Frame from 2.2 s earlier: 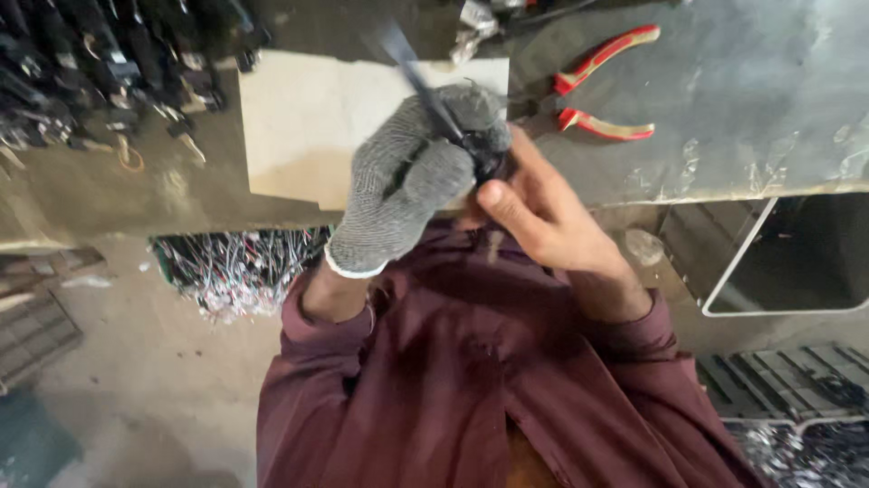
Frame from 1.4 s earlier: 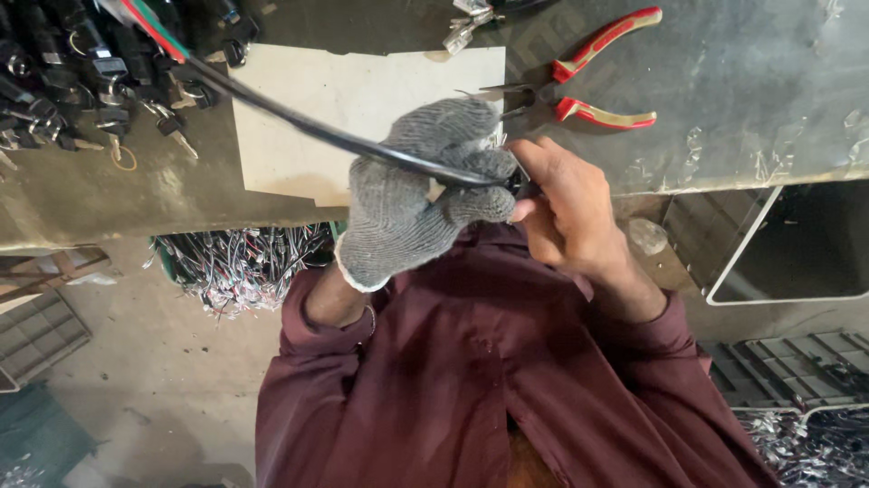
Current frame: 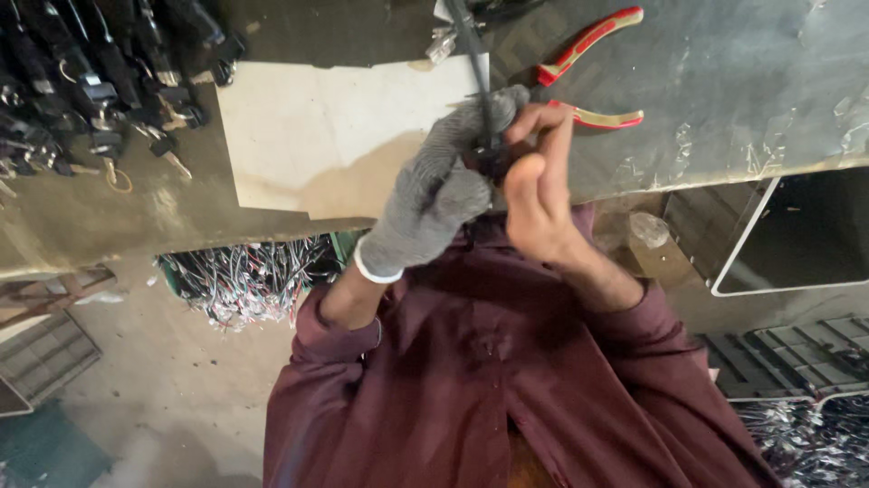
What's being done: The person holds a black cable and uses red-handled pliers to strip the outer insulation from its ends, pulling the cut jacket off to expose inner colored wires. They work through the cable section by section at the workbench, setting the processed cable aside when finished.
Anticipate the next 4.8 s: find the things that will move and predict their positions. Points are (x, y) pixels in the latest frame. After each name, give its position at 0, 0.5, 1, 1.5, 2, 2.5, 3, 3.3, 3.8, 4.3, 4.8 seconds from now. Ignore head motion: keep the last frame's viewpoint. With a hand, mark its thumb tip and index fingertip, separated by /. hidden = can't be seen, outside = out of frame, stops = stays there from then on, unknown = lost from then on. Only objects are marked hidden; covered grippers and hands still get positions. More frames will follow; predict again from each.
red-handled pliers: (559, 89) (695, 21) (580, 207) (559, 207) (575, 206) (576, 224) (559, 216) (580, 226) (657, 105) stops
black cable with key switch: (478, 75) (601, 8) (644, 178) (613, 164) (603, 146) (686, 209) (603, 154) (670, 206) hidden hidden hidden
black cable with key switch: hidden hidden hidden hidden hidden hidden hidden hidden (512, 235) (484, 327) (476, 286)
left hand: (477, 174)/(481, 123) (535, 122)/(543, 96) (543, 267)/(533, 204) (548, 264)/(519, 189) (516, 223)/(510, 188) (559, 296)/(564, 222) (538, 242)/(522, 170) (534, 293)/(551, 219) (300, 164)/(212, 126) (486, 329)/(491, 277) (494, 307)/(497, 283)
right hand: (495, 186)/(506, 132) (658, 77)/(694, 18) (538, 213)/(586, 191) (554, 213)/(560, 184) (576, 204)/(590, 192) (518, 219)/(559, 203) (540, 209)/(557, 191) (521, 204)/(549, 201) (534, 228)/(571, 215) (532, 326)/(529, 324) (543, 329)/(540, 238)

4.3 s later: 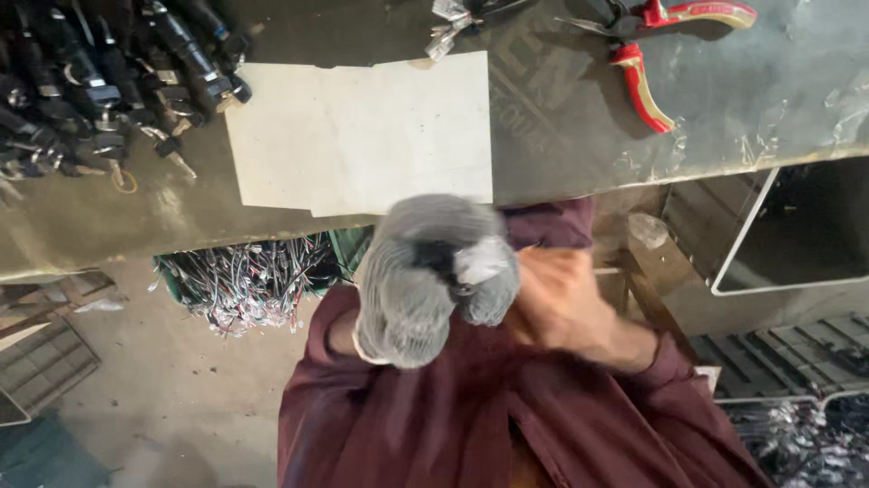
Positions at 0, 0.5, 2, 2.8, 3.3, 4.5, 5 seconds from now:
red-handled pliers: (641, 35) (641, 35) (641, 35) (641, 35) (641, 35) (639, 151) (530, 159)
black cable with key switch: (462, 278) (445, 219) (356, 147) (413, 89) (391, 124) (556, 95) (561, 106)
left hand: (463, 275)/(467, 223) (467, 245)/(470, 222) (492, 187)/(469, 141) (478, 165)/(456, 121) (495, 196)/(503, 152) (485, 185)/(502, 156) (483, 218)/(478, 149)
right hand: (514, 282)/(512, 281) (511, 245)/(510, 161) (499, 177)/(495, 144) (496, 155)/(483, 151) (491, 194)/(468, 180) (603, 156)/(579, 121) (487, 160)/(530, 141)

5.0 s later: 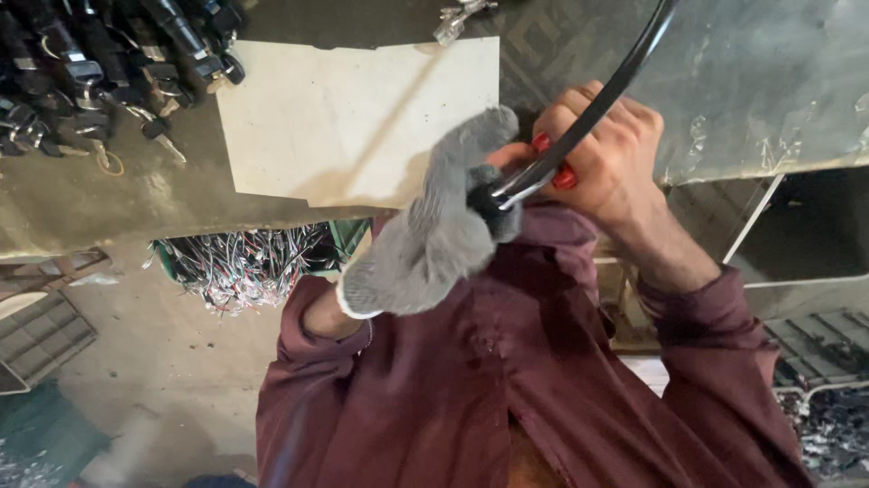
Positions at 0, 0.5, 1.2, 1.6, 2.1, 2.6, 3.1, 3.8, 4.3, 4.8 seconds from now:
red-handled pliers: (554, 161) (542, 177) (568, 198) (568, 177) (549, 178) (546, 191) (545, 185) (601, 101) stops
black cable with key switch: (597, 108) (569, 107) (625, 136) (630, 154) (595, 109) (572, 109) (624, 181) hidden hidden hidden
left hand: (499, 226)/(498, 148) (516, 210)/(485, 136) (511, 231)/(515, 152) (511, 235)/(526, 158) (514, 213)/(495, 140) (481, 186)/(491, 142) (522, 263)/(538, 179) (277, 85)/(99, 24) (566, 120)/(516, 30) (519, 176)/(521, 137)
right hand: (505, 156)/(555, 139) (522, 173)/(540, 147) (526, 185)/(545, 154) (536, 156)/(576, 158) (511, 159)/(551, 152) (529, 189)/(548, 164) (495, 174)/(542, 165) unknown

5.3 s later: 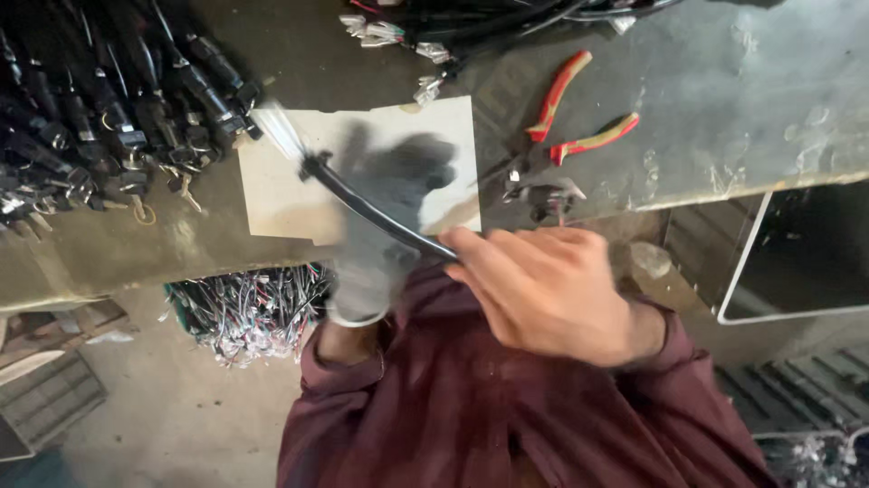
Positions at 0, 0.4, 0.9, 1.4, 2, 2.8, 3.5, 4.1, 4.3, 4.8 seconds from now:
red-handled pliers: (551, 140) (551, 140) (551, 140) (551, 140) (551, 140) (551, 140) (551, 140) (566, 125) (618, 131) (507, 183)
black cable with key switch: (434, 248) (430, 229) (496, 227) (406, 208) (363, 180) (362, 156) (434, 129) (466, 120) (519, 117) (522, 130)
left hand: (443, 218)/(448, 196) (460, 263)/(481, 262) (511, 229)/(516, 222) (466, 199)/(452, 172) (482, 215)/(471, 179) (482, 211)/(486, 178) (478, 223)/(484, 203) (436, 194)/(443, 175) (464, 216)/(475, 184) (455, 260)/(462, 204)
right hand: (446, 263)/(440, 225) (521, 268)/(511, 221) (765, 145)/(798, 70) (499, 210)/(506, 164) (489, 217)/(491, 175) (491, 212)/(482, 223) (489, 234)/(471, 188) (560, 155)/(571, 107) (601, 149)/(591, 125) (469, 189)/(511, 169)

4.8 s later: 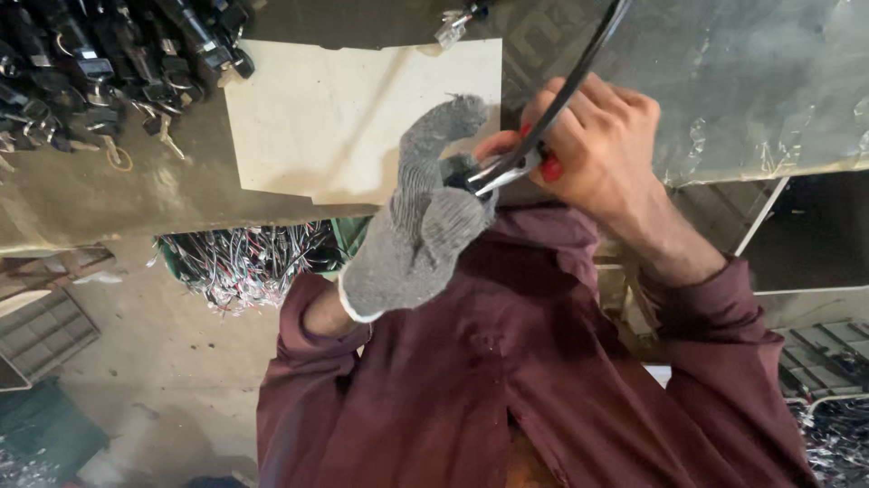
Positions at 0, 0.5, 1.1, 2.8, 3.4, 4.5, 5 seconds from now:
red-handled pliers: (542, 155) (535, 165) (535, 181) (582, 84) stops
black cable with key switch: (568, 92) (532, 90) (575, 90) hidden hidden hidden hidden
black cable with key switch: hidden hidden hidden hidden (459, 221) (491, 122) (377, 159)
left hand: (476, 239)/(487, 174) (503, 198)/(463, 119) (484, 176)/(470, 123) (562, 149)/(532, 39) (505, 181)/(516, 121) (490, 147)/(513, 137) (499, 188)/(473, 146)
right hand: (491, 154)/(541, 135) (512, 169)/(538, 138) (507, 190)/(537, 160) unknown

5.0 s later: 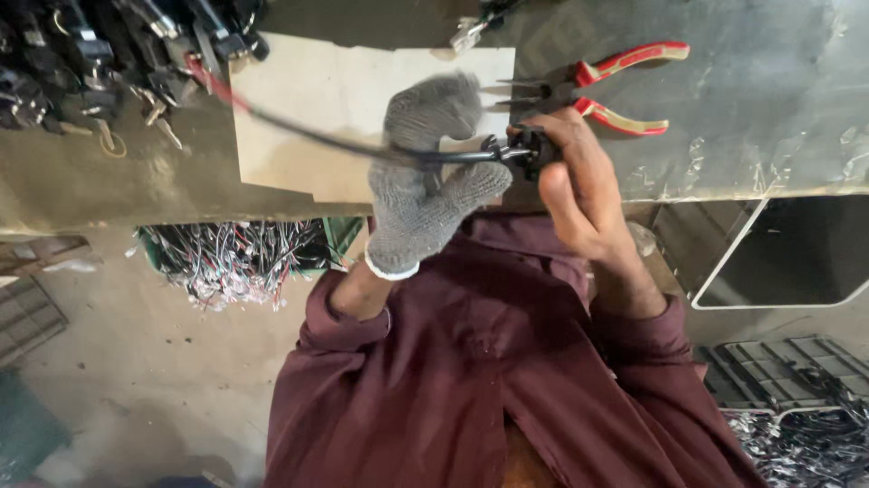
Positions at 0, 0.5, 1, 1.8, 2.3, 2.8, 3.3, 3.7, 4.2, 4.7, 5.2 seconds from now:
red-handled pliers: (588, 91) (588, 91) (588, 91) (588, 91) (588, 91) (666, 103) (553, 166) (546, 178) (556, 189) (540, 195) (541, 175)
black cable with key switch: (387, 153) (416, 107) (467, 83) (457, 128) (504, 60) (588, 79) (606, 120) (582, 100) (593, 103) (595, 106) (605, 140)
left hand: (506, 188)/(484, 146) (528, 195)/(521, 159) (517, 178)/(517, 135) (513, 229)/(527, 181) (499, 158)/(507, 101) (504, 163)/(523, 143) (463, 193)/(495, 186) (517, 218)/(496, 127) (516, 205)/(494, 142) (517, 213)/(505, 138) (511, 215)/(520, 140)
right hand: (524, 187)/(536, 125) (533, 192)/(538, 145) (523, 178)/(534, 131) (512, 210)/(484, 175) (503, 193)/(533, 123) (609, 132)/(627, 96) (505, 160)/(553, 145) (524, 173)/(535, 148) (542, 183)/(563, 167) (511, 183)/(541, 161) (503, 173)/(530, 148)

